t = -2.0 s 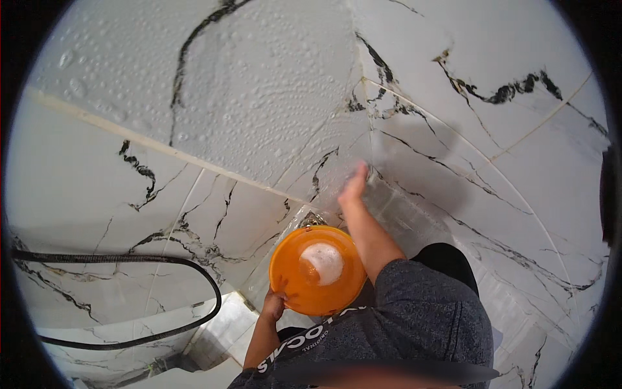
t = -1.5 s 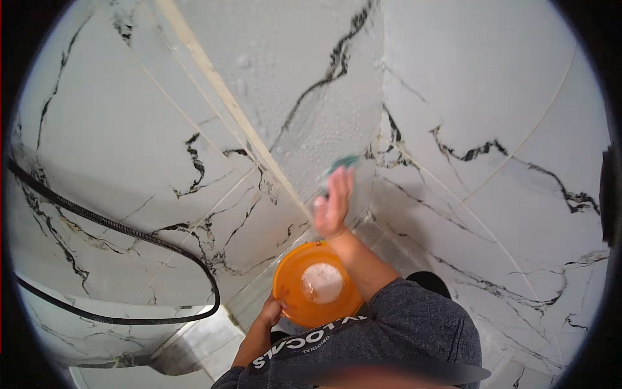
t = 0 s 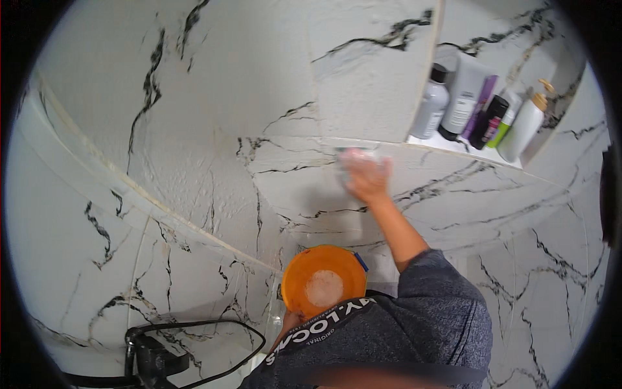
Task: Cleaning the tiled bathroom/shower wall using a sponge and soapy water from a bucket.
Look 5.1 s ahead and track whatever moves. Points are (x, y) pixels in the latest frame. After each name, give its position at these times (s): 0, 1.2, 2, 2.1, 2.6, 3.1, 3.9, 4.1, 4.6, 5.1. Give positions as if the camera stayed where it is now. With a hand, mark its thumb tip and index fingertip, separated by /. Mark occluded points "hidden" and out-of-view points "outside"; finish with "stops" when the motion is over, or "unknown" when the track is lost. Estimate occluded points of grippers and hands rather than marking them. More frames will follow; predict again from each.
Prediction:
orange plastic bucket: (324, 282) (342, 265) (333, 283) (333, 282) (317, 276) (304, 273) (310, 275) (310, 272) (307, 270) (312, 264)
green scouring sponge: (356, 158) (449, 174) (481, 192) (451, 178) (429, 180) (357, 175) (318, 178) (274, 172) (276, 175) (433, 189)
left hand: (302, 314)/(299, 304) (332, 303)/(331, 293) (339, 322)/(325, 312) (337, 321)/(324, 311) (315, 315)/(300, 303) (298, 308)/(290, 295) (300, 310)/(290, 297) (300, 306)/(290, 292) (297, 306)/(290, 294) (295, 299)/(289, 284)
right hand: (353, 171)/(348, 152) (450, 182)/(458, 168) (472, 196)/(468, 187) (448, 191)/(441, 179) (426, 187)/(414, 177) (359, 186)/(345, 176) (323, 189)/(308, 180) (286, 185)/(273, 176) (292, 186)/(277, 177) (413, 191)/(429, 178)

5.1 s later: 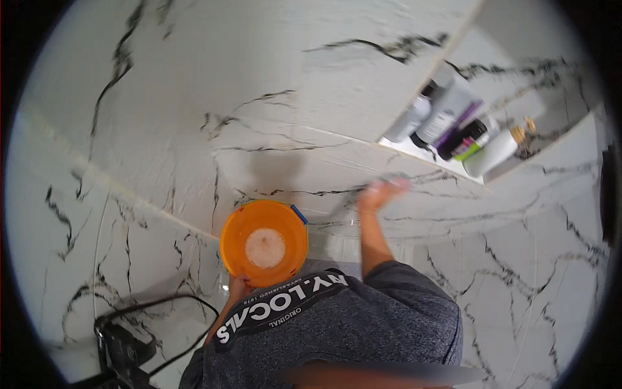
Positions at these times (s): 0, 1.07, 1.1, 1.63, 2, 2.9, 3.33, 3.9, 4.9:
orange plastic bucket: (264, 243) (266, 233) (267, 233) (269, 233) (276, 240) (348, 258) (312, 260) (302, 254) (297, 254)
green scouring sponge: (390, 183) (383, 180) (370, 178) (349, 176) (406, 189) (405, 201) (405, 201) (337, 181) (271, 190)
left hand: (247, 277)/(242, 262) (232, 262)/(235, 259) (234, 262)/(237, 258) (235, 264)/(236, 256) (242, 267)/(242, 260) (307, 276)/(305, 267) (281, 257)/(284, 256) (277, 248)/(277, 248) (262, 219)/(258, 212)
right hand: (369, 181)/(387, 173) (386, 181)/(411, 187) (369, 181)/(396, 183) (339, 180)/(367, 174) (384, 182)/(410, 188) (382, 204)/(398, 196) (384, 198)/(407, 198) (349, 188)/(352, 180) (276, 188)/(263, 185)

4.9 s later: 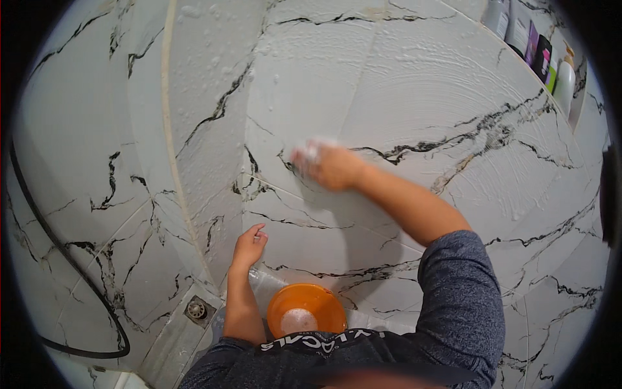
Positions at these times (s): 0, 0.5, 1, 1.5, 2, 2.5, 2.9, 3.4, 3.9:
green scouring sponge: (306, 159) (270, 84) (286, 240) (299, 320) (378, 203) (407, 238) (384, 192) (391, 154) (376, 139)
left hand: (265, 236)/(263, 225) (267, 242)/(266, 232) (282, 300)/(276, 290) (282, 305)/(280, 300) (271, 307)/(273, 304) (262, 304)/(255, 302) (270, 298)/(264, 290) (265, 305)/(266, 302) (267, 305)/(271, 301)
right hand: (315, 159)/(298, 144) (282, 101)/(268, 86) (297, 295)/(298, 291) (304, 320)/(299, 312) (376, 219)/(384, 197) (403, 246)/(413, 232) (389, 207)/(396, 187) (395, 182)/(401, 158) (367, 165)/(374, 142)

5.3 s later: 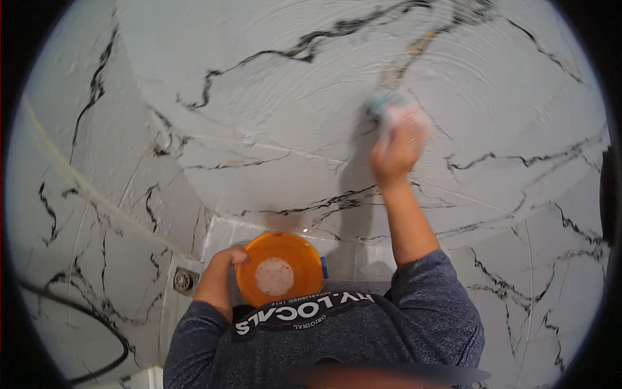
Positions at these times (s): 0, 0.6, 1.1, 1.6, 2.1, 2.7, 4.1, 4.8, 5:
orange plastic bucket: (280, 271) (281, 266) (270, 269) (270, 268) (269, 273) (262, 274) (238, 277) stops
green scouring sponge: (391, 110) (276, 271) (213, 179) (216, 150) (299, 169) (358, 192) (280, 193) (216, 197) (217, 198)
left hand: (248, 262)/(256, 253) (250, 258)/(261, 246) (239, 260)/(250, 250) (244, 257)/(247, 251) (241, 257)/(247, 253) (233, 262)/(239, 255) (202, 267)/(205, 263) stops
right hand: (376, 134)/(378, 119) (283, 267)/(277, 267) (222, 190)/(210, 179) (220, 167)/(206, 151) (286, 183)/(290, 164) (343, 195)/(365, 182) (283, 204)/(272, 195) (225, 212)/(226, 209) (264, 234)/(263, 231)

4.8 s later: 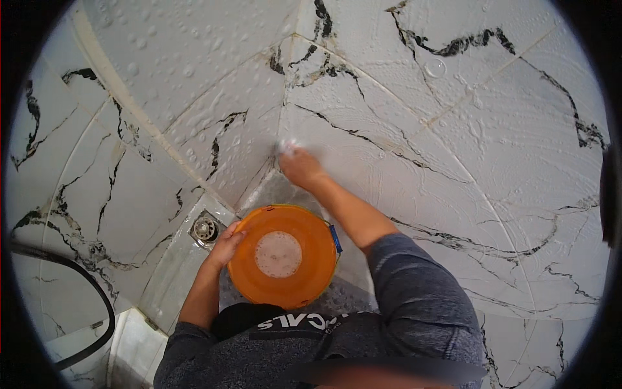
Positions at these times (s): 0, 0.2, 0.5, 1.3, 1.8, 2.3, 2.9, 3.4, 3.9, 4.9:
orange plastic bucket: (283, 256) (282, 256) (283, 257) (285, 255) (271, 247) (295, 242) (313, 255) (314, 255) (327, 257) (396, 293)
green scouring sponge: (289, 150) (289, 152) (288, 155) (363, 223) (419, 264) (404, 257) (412, 235) (431, 263) (490, 275) (554, 289)
left hand: (245, 231)/(251, 223) (243, 232)/(249, 225) (245, 233)/(250, 224) (247, 229)/(251, 222) (236, 235)/(242, 226) (258, 243)/(267, 231) (280, 251)/(290, 237) (278, 255)/(288, 242) (290, 254)/(300, 243) (350, 306)/(346, 307)
right hand: (292, 172)/(294, 169) (320, 213)/(319, 208) (298, 179)/(293, 168) (364, 234)/(357, 222) (426, 257)/(427, 256) (420, 258)/(410, 251) (427, 244)/(420, 243) (444, 266)/(434, 265) (482, 257)/(493, 272) (406, 319)/(399, 311)

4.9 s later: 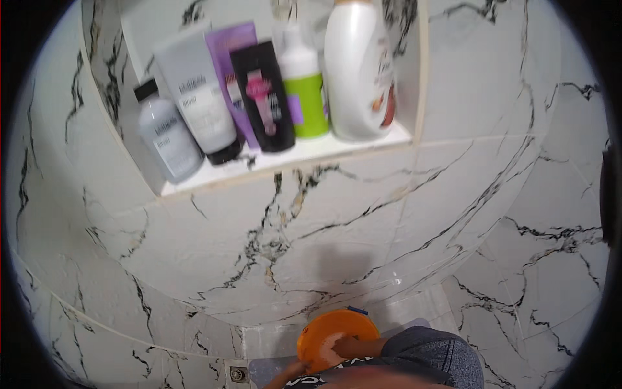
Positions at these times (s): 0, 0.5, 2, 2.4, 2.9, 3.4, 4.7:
orange plastic bucket: (337, 339) (350, 323) (280, 358) (288, 341) (272, 348) (260, 345) (227, 357)
green scouring sponge: (383, 281) (395, 271) hidden hidden hidden hidden hidden
left hand: (311, 362)/(312, 364) (333, 361)/(332, 361) (293, 385)/(299, 371) (297, 385)/(293, 370) outside/(280, 383) (270, 388)/(271, 388) outside/(244, 385)
right hand: (341, 351)/(337, 349) (394, 284)/(395, 256) unknown

